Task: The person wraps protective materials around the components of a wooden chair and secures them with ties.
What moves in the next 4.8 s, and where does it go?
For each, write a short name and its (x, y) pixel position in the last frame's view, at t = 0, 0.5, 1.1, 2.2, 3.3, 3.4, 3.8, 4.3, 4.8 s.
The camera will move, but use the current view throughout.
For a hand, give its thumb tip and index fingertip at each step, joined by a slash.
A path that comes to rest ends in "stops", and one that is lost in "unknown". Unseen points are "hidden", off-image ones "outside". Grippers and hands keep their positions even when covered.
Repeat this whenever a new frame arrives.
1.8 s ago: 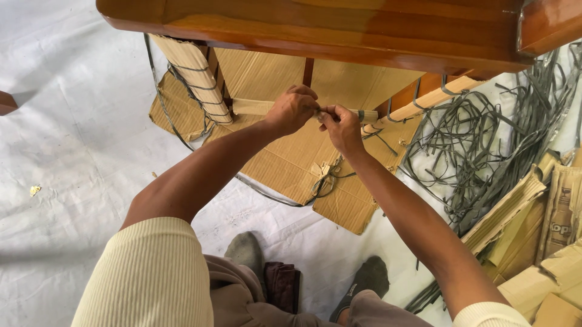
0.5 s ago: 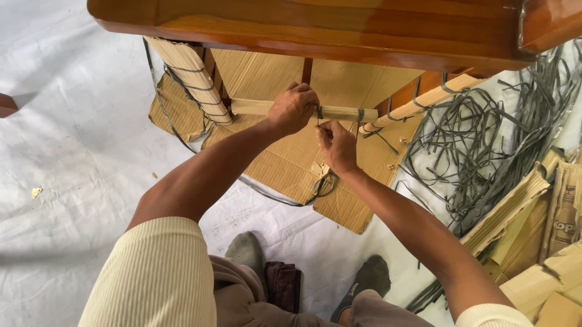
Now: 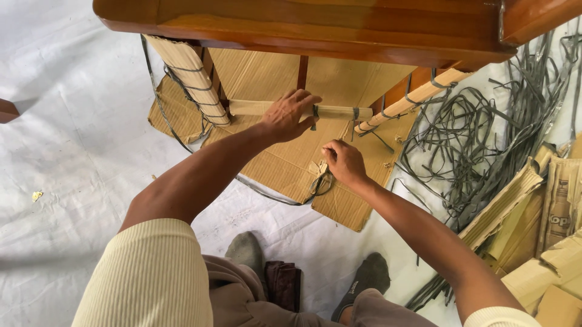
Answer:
dark gray tie strip: (322, 182) (322, 182) (343, 175) (336, 171) (321, 141) (324, 140) (305, 134) (298, 136) (292, 123)
narrow cardboard wrapping strip: (303, 110) (303, 110) (303, 110) (303, 110) (303, 110) (303, 110) (303, 110) (303, 110) (304, 98)
left hand: (315, 119)/(317, 102) (322, 143)/(335, 118) (334, 166)/(342, 156) (330, 176)/(345, 158) (325, 142)/(324, 148) (324, 145)/(323, 150) (310, 128)/(310, 127) (298, 128)/(307, 123) (281, 117)/(276, 118)
right hand: (323, 150)/(327, 149) (343, 159)/(345, 157) (364, 168)/(365, 162) (340, 178)/(343, 170) (321, 125)/(316, 133) (322, 119)/(315, 126) (307, 133)/(306, 136) (300, 135)/(296, 137) (305, 127)/(302, 134)

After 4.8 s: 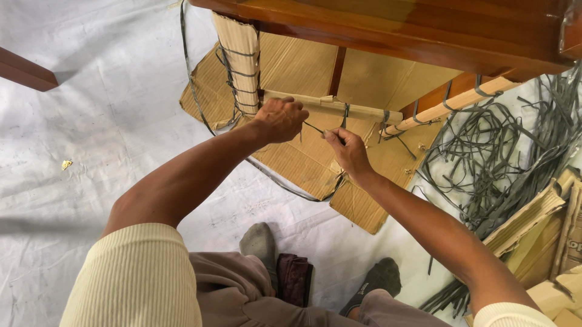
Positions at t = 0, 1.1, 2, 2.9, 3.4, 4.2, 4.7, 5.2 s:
dark gray tie strip: (314, 128) (308, 150) (311, 156) (311, 96) (312, 91) (312, 107) stops
narrow cardboard wrapping strip: (330, 104) (319, 109) (321, 109) (318, 104) (319, 102) stops
left hand: (303, 120)/(298, 121) (308, 98)/(301, 97) (313, 90)/(307, 93) (309, 91)/(305, 94) (310, 103)/(308, 100) (315, 100)/(312, 100) (316, 95)/(309, 95) (316, 94)/(310, 94)
right hand: (326, 134)/(322, 140) (312, 121)/(312, 120) (309, 121)/(307, 123) (317, 81)/(314, 90) (320, 75)/(313, 81) (308, 119)/(310, 115) (318, 116)/(317, 116) (308, 117)/(306, 116)

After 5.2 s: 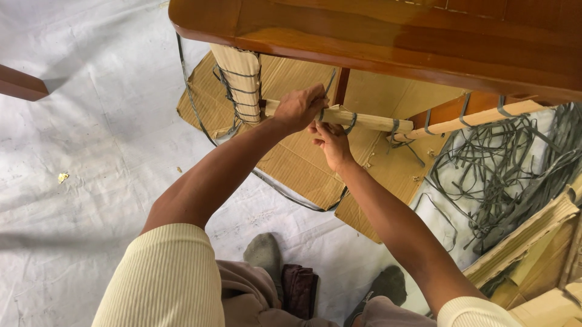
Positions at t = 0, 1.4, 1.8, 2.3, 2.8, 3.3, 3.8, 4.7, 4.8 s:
dark gray tie strip: (322, 111) (331, 114) (331, 112) (335, 105) (330, 108) (324, 120) (332, 106) (327, 106) (327, 105)
left hand: (327, 101)/(320, 100) (329, 117)/(326, 112) (332, 117)/(326, 111) (330, 112)/(328, 107) (328, 109)/(328, 107) (328, 113)/(327, 110) (323, 109)/(326, 106) (325, 112)/(319, 108) (325, 109)/(318, 106)
right hand: (317, 123)/(315, 121) (333, 117)/(340, 118) (338, 112)/(339, 111) (323, 119)/(325, 117) (325, 120)/(332, 118) (328, 122)/(331, 118) (333, 110)/(336, 110) (330, 109)/(325, 114) (330, 110)/(326, 112)

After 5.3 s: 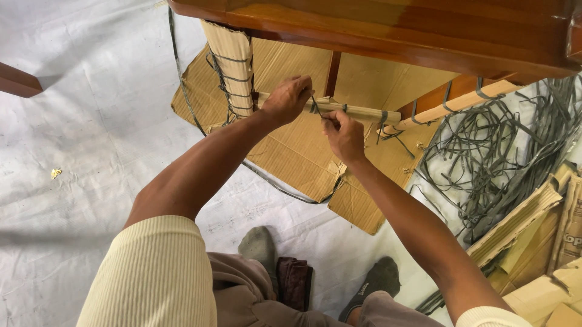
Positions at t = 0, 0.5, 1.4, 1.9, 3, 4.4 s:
left hand: (312, 90)/(306, 93) (311, 89)/(306, 90) (312, 106)/(316, 101) (313, 105)/(310, 102) (312, 102)/(309, 99) (311, 109)/(310, 105)
right hand: (323, 119)/(323, 120) (320, 125)/(320, 125) (317, 108)/(314, 106) (323, 102)/(325, 103) (317, 109)/(315, 109) (315, 109)/(313, 109)

